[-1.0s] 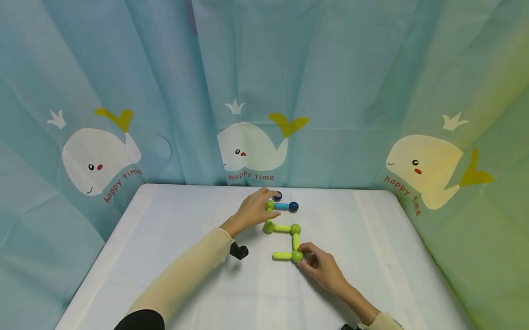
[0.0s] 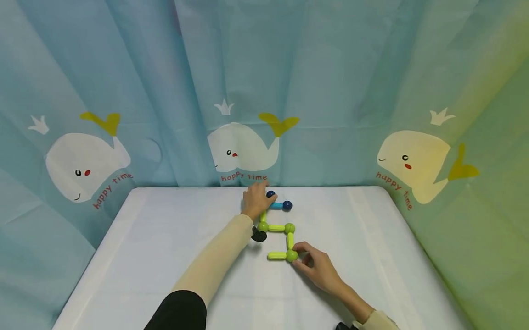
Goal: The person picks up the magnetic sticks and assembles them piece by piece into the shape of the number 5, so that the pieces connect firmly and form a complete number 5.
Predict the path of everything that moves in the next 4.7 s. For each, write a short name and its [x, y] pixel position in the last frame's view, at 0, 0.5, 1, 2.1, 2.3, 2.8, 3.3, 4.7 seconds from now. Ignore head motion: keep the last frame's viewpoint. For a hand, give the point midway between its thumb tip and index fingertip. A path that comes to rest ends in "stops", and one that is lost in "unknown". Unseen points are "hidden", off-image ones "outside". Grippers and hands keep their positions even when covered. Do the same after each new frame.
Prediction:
dark blue magnetic ball: [270, 194] [271, 194] [269, 194] [263, 200] [259, 210] [254, 247] [258, 253] [261, 243]
left hand: [283, 190] [284, 193] [281, 195] [274, 201] [269, 210] [264, 247] [269, 254] [271, 242]
right hand: [303, 256] [302, 257] [302, 257] [302, 256] [302, 257] [303, 257] [302, 257] [300, 244]

